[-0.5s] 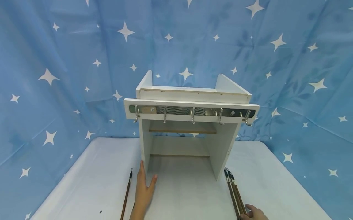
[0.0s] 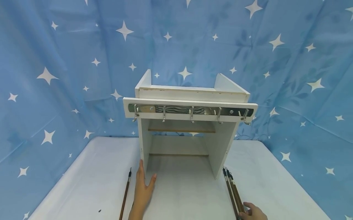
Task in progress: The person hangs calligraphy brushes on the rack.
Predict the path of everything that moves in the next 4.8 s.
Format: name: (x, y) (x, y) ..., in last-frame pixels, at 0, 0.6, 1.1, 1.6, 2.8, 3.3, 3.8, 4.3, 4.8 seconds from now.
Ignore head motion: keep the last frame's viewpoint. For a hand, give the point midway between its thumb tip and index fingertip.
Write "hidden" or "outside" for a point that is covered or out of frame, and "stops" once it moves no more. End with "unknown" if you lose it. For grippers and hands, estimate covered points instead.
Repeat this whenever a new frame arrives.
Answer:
reddish-brown calligraphy brush: hidden (245, 188) (253, 174) (248, 170) (244, 169) stops

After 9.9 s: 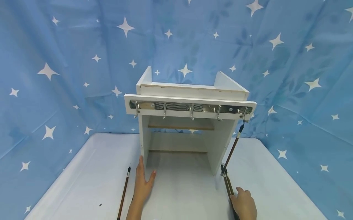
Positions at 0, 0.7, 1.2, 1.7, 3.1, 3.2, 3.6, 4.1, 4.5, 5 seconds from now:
brown calligraphy brush: (231, 189) (233, 193) (232, 194) (230, 194) (240, 179) (240, 179) (242, 179) (242, 179) (242, 180) (232, 175)
right hand: (238, 195) (238, 201) (237, 203) (236, 202) (245, 185) (245, 184) (247, 182) (248, 182) (249, 183) (239, 177)

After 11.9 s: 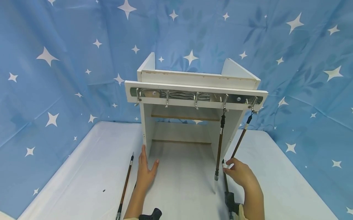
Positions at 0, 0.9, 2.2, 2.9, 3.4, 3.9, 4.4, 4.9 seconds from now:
dark brown calligraphy brush: (227, 186) (227, 186) (227, 187) (227, 188) (228, 187) (229, 185) (230, 178) (230, 171)
right hand: (229, 169) (232, 174) (229, 179) (230, 181) (231, 177) (230, 171) (233, 163) (236, 157)

